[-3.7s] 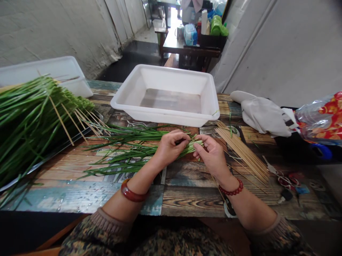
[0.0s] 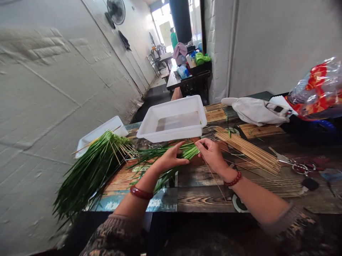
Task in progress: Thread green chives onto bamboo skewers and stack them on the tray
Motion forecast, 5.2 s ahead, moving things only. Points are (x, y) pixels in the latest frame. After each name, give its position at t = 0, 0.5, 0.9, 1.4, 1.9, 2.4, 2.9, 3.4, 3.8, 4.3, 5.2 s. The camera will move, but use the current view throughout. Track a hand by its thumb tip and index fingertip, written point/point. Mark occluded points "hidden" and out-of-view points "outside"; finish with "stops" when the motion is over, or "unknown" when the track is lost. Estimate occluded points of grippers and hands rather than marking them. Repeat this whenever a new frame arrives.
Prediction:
bamboo skewer threaded with chives: (189, 151) (178, 155) (181, 175) (181, 175) (179, 178) (177, 178) (179, 173) (183, 161) (184, 161) (185, 159) (188, 161)
left hand: (190, 163)/(189, 144) (167, 162)/(171, 149) (167, 172)/(171, 169) (166, 150)/(169, 147) (164, 162)/(161, 148) (160, 162)/(164, 160) (156, 157)/(161, 146) (178, 150)/(182, 148) (181, 147)/(182, 149) (185, 143)/(188, 144) (186, 145)/(188, 147)
right hand: (195, 143)/(195, 146) (190, 151)/(192, 151) (186, 164)/(191, 166) (188, 163)/(192, 165) (186, 165)/(192, 168) (186, 165)/(191, 168) (186, 162)/(190, 164) (191, 150)/(192, 153) (191, 149)/(192, 153) (192, 147)/(191, 146) (194, 150)/(190, 148)

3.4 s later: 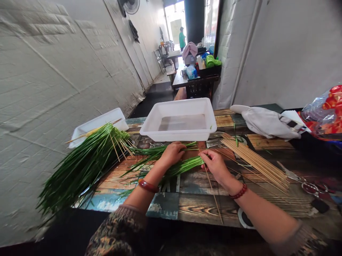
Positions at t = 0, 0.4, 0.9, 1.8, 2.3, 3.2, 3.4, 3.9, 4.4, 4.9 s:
bamboo skewer threaded with chives: (188, 165) (189, 165) (191, 162) (194, 165) (194, 166) (194, 166) (194, 166) (195, 165) stops
single green chive stalk: hidden (186, 146) (189, 146) (193, 149) (193, 149) (193, 149) (194, 149) (195, 149) (195, 150) (197, 154)
left hand: (183, 152)/(187, 150) (186, 149)/(187, 151) (193, 146)/(195, 147) (194, 148)/(196, 151) (193, 148)/(195, 150) (194, 149)/(196, 151) (194, 150)/(197, 152) (195, 150)/(196, 153) (195, 150)/(197, 151) (196, 153)/(199, 156)
right hand: (199, 154)/(199, 157) (198, 153)/(199, 157) (200, 151)/(198, 150) (202, 155)/(197, 152) (202, 155)/(197, 151) (201, 155)/(197, 151) (201, 155)/(197, 151) (202, 155)/(197, 152) (202, 155)/(200, 146) (202, 154)/(203, 155)

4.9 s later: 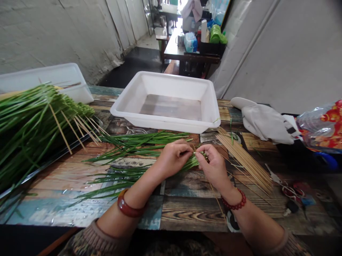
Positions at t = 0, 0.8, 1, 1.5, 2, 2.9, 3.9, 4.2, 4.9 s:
single green chive stalk: hidden (183, 142) (188, 143) (189, 144) (190, 144) (191, 146) (194, 152) hidden hidden
left hand: (192, 151)/(194, 156) (181, 143)/(182, 145) (186, 145)/(189, 145) (188, 146)/(191, 147) (189, 146)/(191, 147) (189, 147)/(192, 150) (191, 153)/(190, 161) (182, 145)/(185, 145) (178, 144)/(178, 147)
right hand: (197, 153)/(197, 153) (195, 152)/(193, 150) (196, 152)/(192, 149) (197, 153)/(191, 147) (197, 153)/(191, 147) (197, 152)/(192, 148) (196, 151)/(196, 149) (196, 150)/(195, 151) (194, 152)/(193, 148)

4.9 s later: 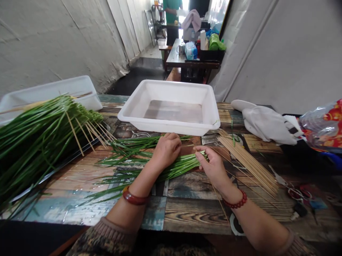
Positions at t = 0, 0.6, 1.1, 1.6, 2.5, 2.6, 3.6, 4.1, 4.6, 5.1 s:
single green chive stalk: (183, 146) (192, 147) (192, 147) (193, 147) (193, 148) (193, 149) hidden hidden hidden hidden
single green chive stalk: hidden hidden hidden hidden hidden hidden hidden (180, 143) (188, 144) (190, 147)
left hand: (180, 146)/(180, 149) (191, 148)/(194, 150) (191, 148)/(194, 149) (191, 148)/(194, 150) (191, 149)/(194, 153) (191, 150)/(195, 153) (177, 142)/(181, 142) (177, 145)/(177, 145) (185, 145)/(190, 144) (188, 148)/(190, 151)

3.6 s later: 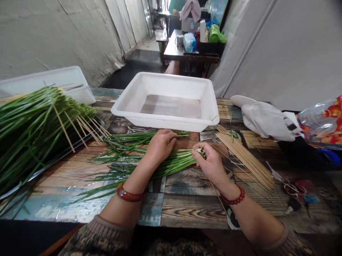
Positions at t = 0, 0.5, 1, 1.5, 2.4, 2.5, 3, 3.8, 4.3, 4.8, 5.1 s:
single green chive stalk: hidden (178, 139) (186, 141) (188, 144) (189, 144) (189, 144) (190, 145) (192, 146) hidden hidden hidden
left hand: (175, 138)/(179, 138) (174, 141)/(175, 142) (183, 142)/(188, 141) (186, 145)/(188, 147) (187, 144)/(190, 148) (188, 144)/(190, 148) (189, 145)/(190, 150) (189, 147)/(193, 151) (181, 141)/(187, 142) (168, 138)/(171, 140) (169, 137)/(167, 140)
right hand: (194, 151)/(194, 150) (193, 152)/(194, 150) (193, 152)/(191, 147) (194, 152)/(190, 147) (195, 152)/(190, 146) (196, 152)/(190, 146) (195, 152)/(190, 147) (196, 152)/(195, 141) (194, 151)/(197, 148) (193, 151)/(193, 148) (193, 151)/(193, 148)

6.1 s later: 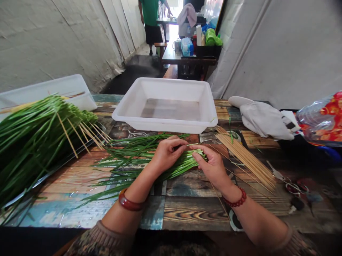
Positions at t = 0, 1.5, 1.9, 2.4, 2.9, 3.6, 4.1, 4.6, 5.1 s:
right hand: (193, 154)/(189, 148) (194, 154)/(190, 148) (194, 153)/(190, 148) (194, 154)/(194, 141) (194, 154)/(194, 144) (194, 152)/(191, 149) stops

